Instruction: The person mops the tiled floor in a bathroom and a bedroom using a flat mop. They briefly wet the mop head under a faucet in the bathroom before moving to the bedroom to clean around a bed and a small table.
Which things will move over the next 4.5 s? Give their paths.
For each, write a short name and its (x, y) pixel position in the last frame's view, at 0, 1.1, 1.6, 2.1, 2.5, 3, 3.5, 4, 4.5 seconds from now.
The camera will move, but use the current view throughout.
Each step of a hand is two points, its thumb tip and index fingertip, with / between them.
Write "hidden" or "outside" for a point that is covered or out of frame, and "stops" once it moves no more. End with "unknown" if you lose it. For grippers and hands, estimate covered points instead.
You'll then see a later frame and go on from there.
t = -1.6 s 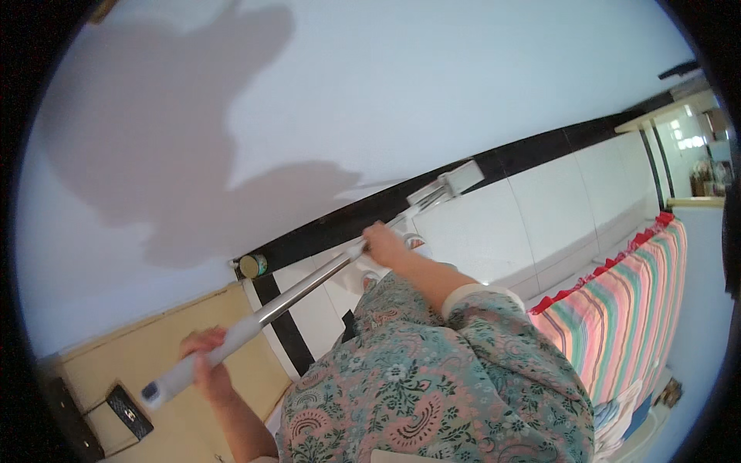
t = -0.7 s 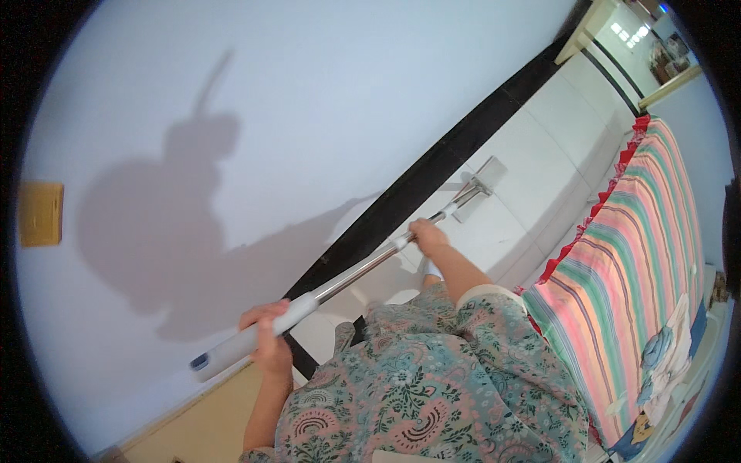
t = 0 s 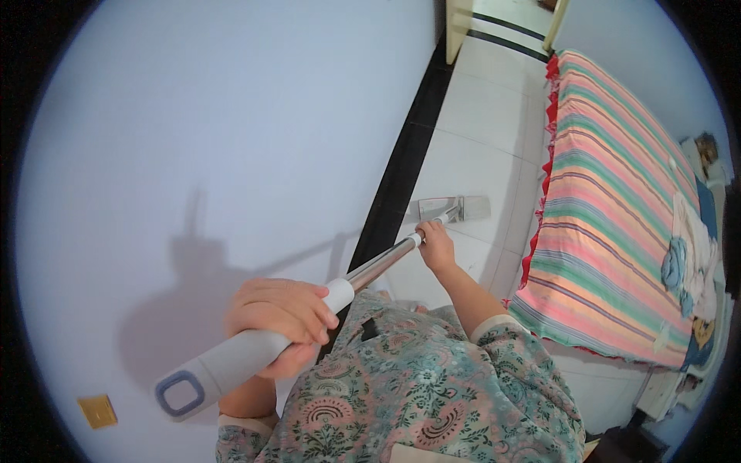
flat mop with metal pole and white grip: (401, 249) (526, 210) (557, 241) (584, 147) (582, 67) (589, 80) (556, 153) (548, 101) (565, 39)
left hand: (321, 344)/(306, 335) (559, 70)/(559, 69) (606, 155)/(610, 158) (615, 64)/(616, 68) (601, 1)/(604, 5) (608, 6)/(612, 12) (581, 64)/(588, 72) (584, 34)/(587, 40) outside
right hand: (423, 238)/(422, 230) (487, 264)/(494, 263) (509, 275)/(517, 286) (546, 185)/(549, 187) (555, 95)/(557, 98) (562, 118)/(565, 122) (529, 194)/(535, 202) (522, 147)/(523, 153) (550, 77)/(550, 78)

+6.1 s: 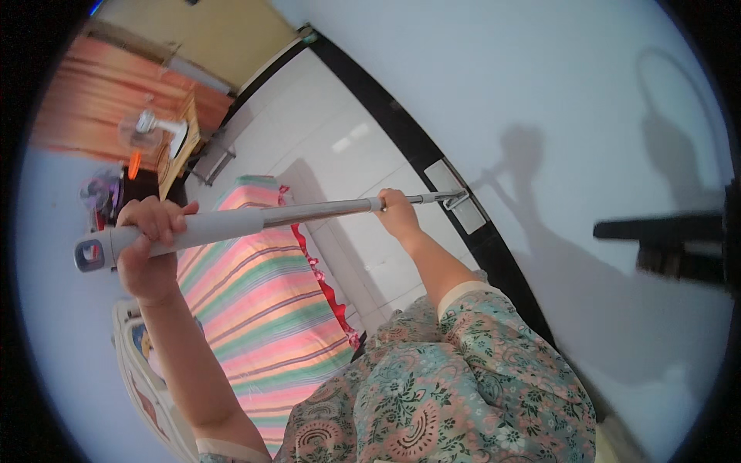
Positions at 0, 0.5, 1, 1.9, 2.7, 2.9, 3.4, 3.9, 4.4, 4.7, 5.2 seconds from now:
flat mop with metal pole and white grip: (359, 206) (422, 302) (490, 350) outside (511, 401) (526, 389) (562, 406) (568, 413) (542, 400) (536, 407) (509, 387)
pale yellow door with a pull handle: (619, 443) (619, 443) (619, 443) outside outside stops
left hand: (143, 243)/(150, 235) (222, 318)/(223, 308) (384, 389)/(379, 379) outside outside outside (566, 448)/(567, 434) (574, 452)/(576, 455) outside outside outside
right hand: (377, 209)/(381, 204) (423, 281)/(428, 280) (478, 328)/(483, 324) (545, 416)/(550, 411) (489, 352)/(498, 348) (502, 347)/(508, 347) (545, 378)/(548, 377) (554, 381)/(556, 383) (508, 356)/(512, 351) (507, 364)/(509, 362) (486, 348)/(488, 350)

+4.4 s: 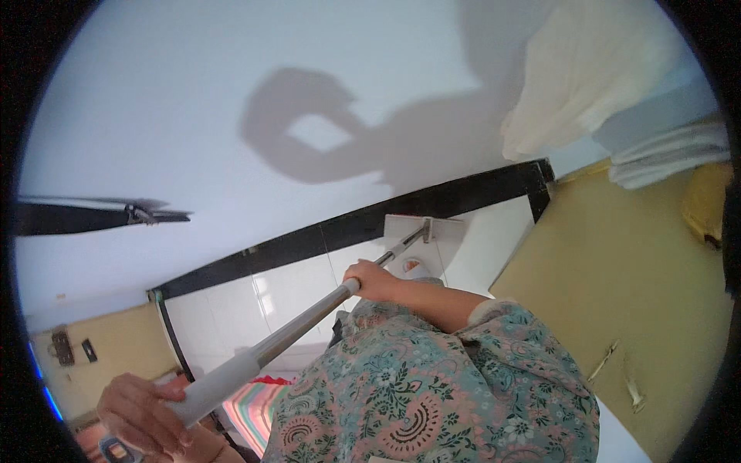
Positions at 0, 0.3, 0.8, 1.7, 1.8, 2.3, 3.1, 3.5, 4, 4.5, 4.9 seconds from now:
flat mop with metal pole and white grip: (336, 297) (328, 314) (289, 336) (197, 335) (202, 335) (216, 375) (273, 381) (351, 419) (306, 421) (376, 445) outside
left hand: outside/(165, 454) outside/(140, 455) (158, 429)/(166, 430) (146, 406)/(153, 414) (148, 402)/(156, 411) (142, 461)/outside (262, 461)/outside outside outside outside (570, 415)/(577, 415)
right hand: (353, 292)/(349, 285) (351, 300)/(351, 297) (335, 312)/(340, 310) (246, 326)/(246, 319) (251, 324)/(250, 318) (275, 365)/(270, 366) (312, 351)/(303, 356) (383, 373)/(373, 373) (325, 384)/(323, 386) (401, 388)/(404, 395) (389, 462)/(385, 460)

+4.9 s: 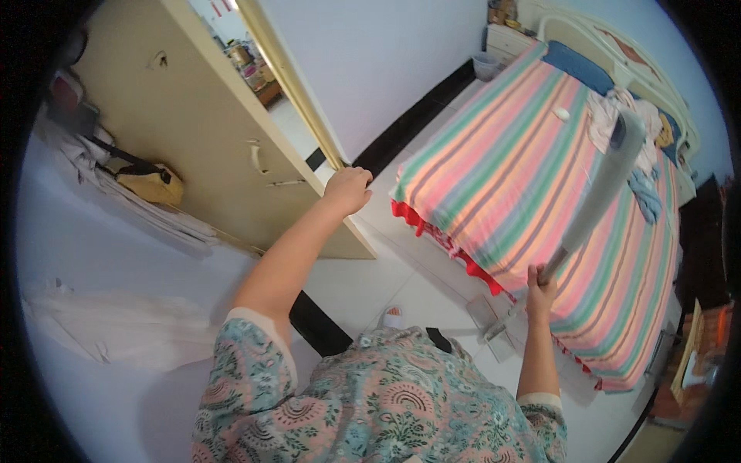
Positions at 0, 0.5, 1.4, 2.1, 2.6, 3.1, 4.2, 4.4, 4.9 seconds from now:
flat mop with metal pole and white grip: (552, 265) (508, 252) (490, 244) (475, 236) (429, 256) (456, 298) (463, 220) (389, 179) (312, 146)
pale yellow door with a pull handle: (191, 122) (199, 123) (133, 267) (128, 294) (135, 314) (188, 268) stops
left hand: (369, 190)/(366, 180) (326, 195)/(325, 191) (269, 338)/(267, 333) (242, 368)/(239, 361) (256, 364)/(251, 355) (400, 290)/(412, 260) (387, 95)/(369, 103) (275, 64)/(268, 72) (206, 45)/(198, 55)
right hand: (528, 267)/(531, 270) (491, 255)/(496, 258) (475, 255)/(481, 255) (461, 250)/(469, 249) (422, 271)/(428, 269) (457, 310)/(463, 308) (453, 258)/(455, 252) (394, 225)/(395, 218) (320, 188)/(324, 186)

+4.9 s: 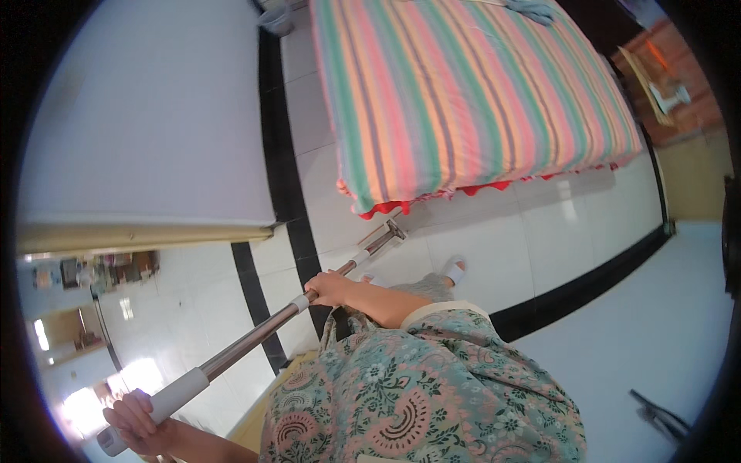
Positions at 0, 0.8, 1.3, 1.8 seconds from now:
flat mop with metal pole and white grip: (289, 310) (555, 206) (487, 228) (293, 283)
left hand: (123, 423)/(132, 430) (582, 238)/(575, 232) (414, 277)/(404, 263) (104, 326)/(99, 309)
right hand: (316, 304)/(315, 297) (525, 205)/(526, 201) (466, 228)/(473, 223) (321, 277)/(329, 270)

